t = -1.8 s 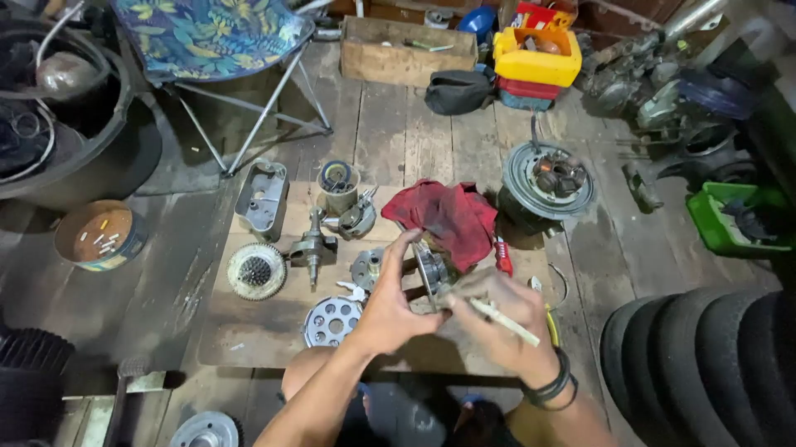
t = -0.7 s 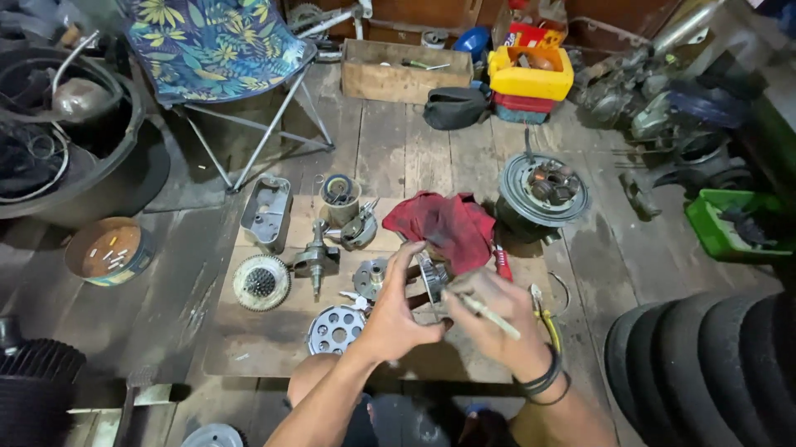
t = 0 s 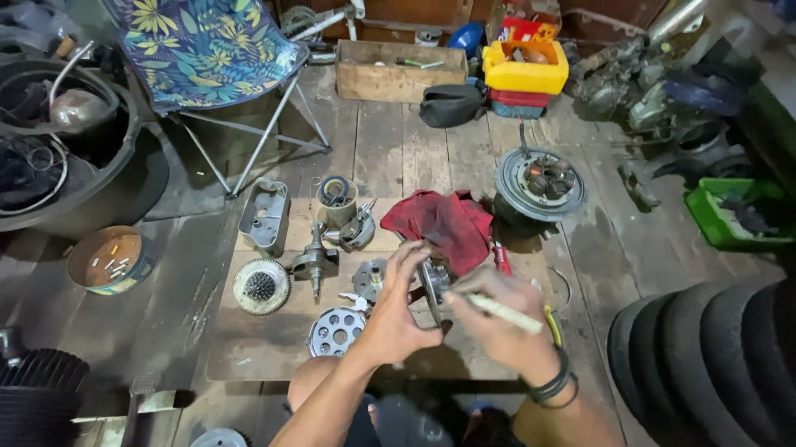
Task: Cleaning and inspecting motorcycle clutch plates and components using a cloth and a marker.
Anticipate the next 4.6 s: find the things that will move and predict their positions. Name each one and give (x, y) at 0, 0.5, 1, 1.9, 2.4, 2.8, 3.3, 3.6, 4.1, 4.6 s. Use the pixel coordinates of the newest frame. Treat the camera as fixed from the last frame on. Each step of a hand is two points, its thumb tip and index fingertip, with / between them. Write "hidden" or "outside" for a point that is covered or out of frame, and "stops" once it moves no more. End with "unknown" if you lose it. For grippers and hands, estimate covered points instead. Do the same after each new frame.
round metal clutch plate with gear hub: (432, 284) (436, 291) (437, 290) (440, 292) (441, 293) (446, 292) (462, 309) (452, 302) (440, 293) (436, 292)
small white-handled brush: (499, 310) (512, 311) (506, 302) (501, 300) (508, 302) (542, 268) (519, 300) (502, 296) (503, 298) (500, 306)
left hand: (440, 331)/(432, 251) (448, 335)/(438, 262) (446, 325)/(439, 258) (439, 328)/(444, 268) (440, 329)/(447, 271) (456, 330)/(444, 266) (477, 371)/(441, 251) (476, 352)/(454, 251) (453, 335)/(439, 251) (444, 332)/(441, 253)
right hand: (446, 295)/(457, 295) (456, 296)/(470, 296) (459, 285)/(464, 293) (470, 287)/(474, 288) (466, 291)/(475, 291) (502, 250)/(506, 250) (491, 266)/(499, 272) (470, 266)/(481, 270) (462, 285)/(472, 283) (460, 297)/(467, 295)

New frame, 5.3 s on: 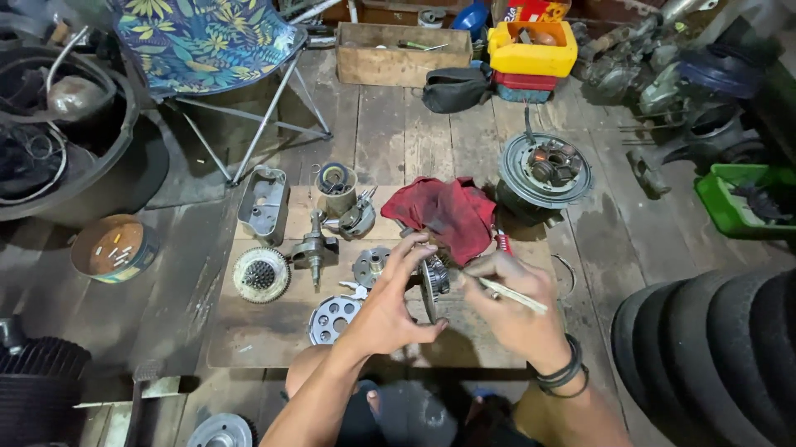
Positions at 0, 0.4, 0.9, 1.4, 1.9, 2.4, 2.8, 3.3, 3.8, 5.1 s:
round metal clutch plate with gear hub: (433, 283) (433, 283) (437, 288) (436, 290) (455, 313) (445, 300) (433, 279) (438, 280) (443, 282) (404, 289)
small white-handled brush: (505, 292) (495, 289) (510, 284) (526, 282) (504, 308) (501, 309) (519, 307) (502, 306) (513, 300) (530, 263)
left hand: (444, 325)/(438, 247) (443, 321)/(441, 249) (447, 325)/(446, 252) (460, 330)/(430, 261) (476, 368)/(438, 275) (464, 340)/(442, 248) (451, 322)/(427, 234) (449, 325)/(438, 239) (450, 328)/(443, 241) (339, 262)/(418, 226)
right hand: (463, 280)/(471, 280) (458, 280)/(463, 282) (476, 269)/(479, 268) (485, 258)/(501, 258) (477, 284)/(488, 283) (467, 286)/(482, 281) (469, 285)/(483, 282) (453, 285)/(465, 282) (470, 282)/(478, 277) (497, 247)/(502, 244)

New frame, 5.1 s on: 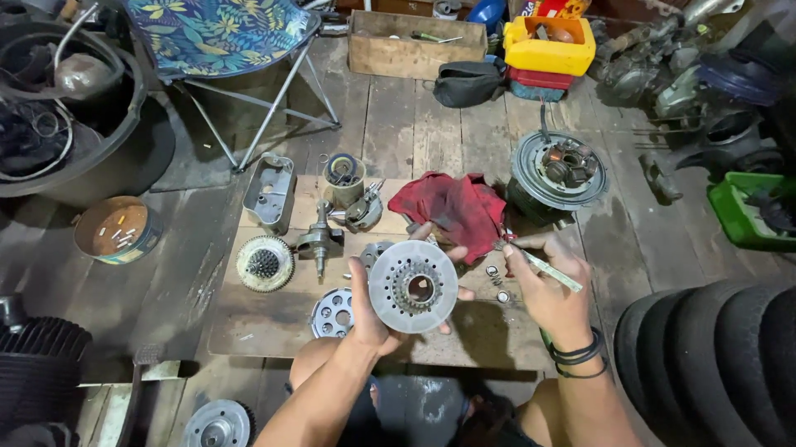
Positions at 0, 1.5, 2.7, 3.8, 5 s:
round metal clutch plate with gear hub: (413, 287) (483, 280) (474, 283) stops
left hand: (348, 256)/(430, 223) (485, 337)/(428, 252) (472, 305)/(431, 248) (472, 309)/(443, 255) (470, 306)/(450, 269)
right hand: (511, 248)/(516, 245) (464, 246)/(435, 245) (507, 279)/(490, 275) (502, 271)/(489, 264) unknown

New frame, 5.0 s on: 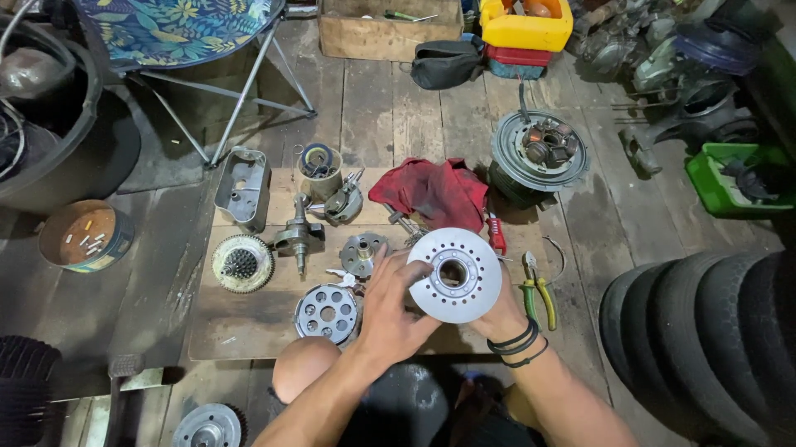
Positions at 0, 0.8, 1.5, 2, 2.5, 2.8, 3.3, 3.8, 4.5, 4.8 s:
round metal clutch plate with gear hub: (454, 274) (453, 275) (311, 242) (340, 250) (399, 185) (403, 182) (399, 177) (408, 183) stops
stained red cloth: (433, 194) (433, 194) (433, 194) (433, 202) (454, 205) (444, 197) (441, 185) (444, 183) (435, 210) (428, 211)
left hand: (453, 301)/(429, 265) (454, 305)/(411, 249) (319, 262)/(274, 235) (346, 267)/(304, 237) (409, 211)/(362, 154) (421, 204)/(377, 163) (418, 189)/(382, 157) (427, 199)/(396, 160) (422, 190)/(389, 172) (413, 181)/(399, 184)

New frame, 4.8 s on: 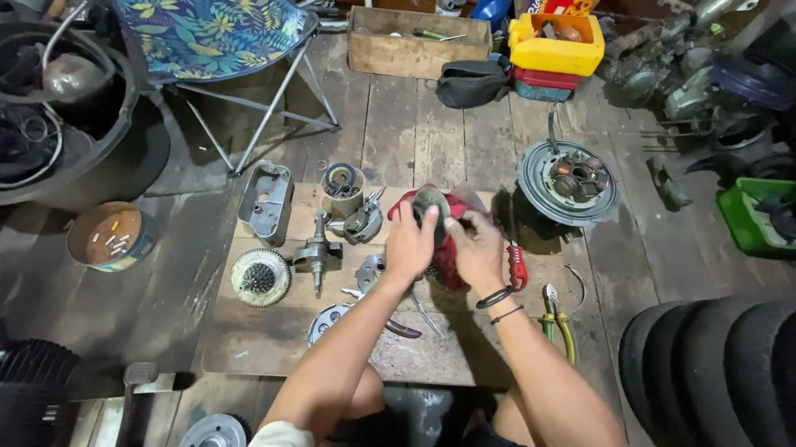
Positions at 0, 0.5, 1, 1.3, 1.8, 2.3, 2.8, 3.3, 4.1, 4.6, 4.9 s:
round metal clutch plate with gear hub: (429, 207) (434, 215) (417, 223) (418, 226) (414, 224) (419, 227) (405, 215) (396, 214) (402, 211) (397, 211) (411, 220)
stained red cloth: (448, 238) (456, 225) (456, 223) (452, 223) (451, 221) (457, 219) (456, 219) (453, 220) (451, 219) (445, 218) (434, 221)
left hand: (434, 208)/(419, 208) (433, 210)/(431, 225) (413, 203)/(427, 220) (419, 206)/(427, 223) (418, 208)/(421, 219) (420, 209)/(434, 221) (394, 186)/(409, 196) (392, 195)/(408, 203) (395, 192)/(412, 198) (401, 193)/(410, 198) (416, 214)/(412, 217)
right hand: (449, 222)/(451, 215) (440, 218)/(434, 199) (409, 243)/(417, 209) (419, 240)/(426, 213) (413, 242)/(421, 217) (420, 239)/(430, 210) (418, 253)/(428, 221) (413, 258)/(425, 229) (413, 266)/(424, 233) (404, 268)/(417, 236) (415, 259)/(426, 230)

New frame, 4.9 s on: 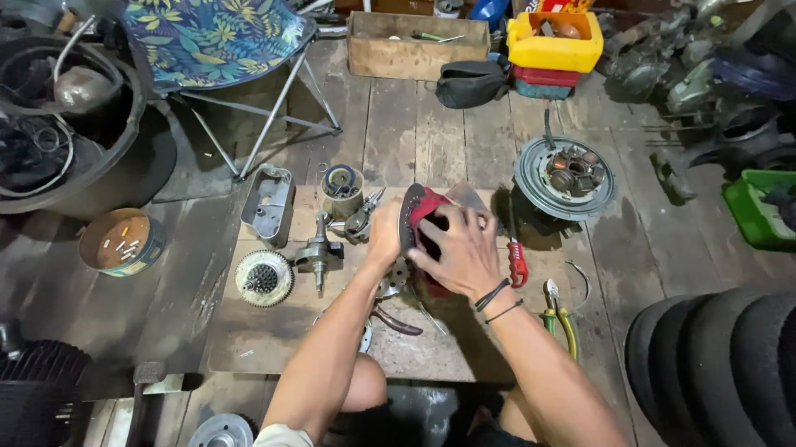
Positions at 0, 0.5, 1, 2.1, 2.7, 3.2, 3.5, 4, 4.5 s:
round metal clutch plate with gear hub: (409, 219) (427, 229) (424, 228) (445, 225) (441, 227) (441, 222) (450, 226) stops
stained red cloth: (430, 219) (438, 238) (436, 243) (436, 264) stops
left hand: (414, 213)/(410, 216) (424, 211)/(424, 226) (421, 204)/(419, 223) (438, 237)/(435, 208) (432, 228)/(431, 209) (432, 234)/(431, 211) (440, 241)/(443, 218) (438, 232)/(437, 212) (437, 244)/(438, 220)
right hand: (412, 256)/(423, 228) (434, 230)/(436, 285) (462, 222)/(415, 235) (506, 211)/(442, 227) (498, 212)/(443, 231) (509, 205)/(457, 232) (504, 204)/(443, 225) (502, 208)/(454, 238) (505, 208)/(452, 237)

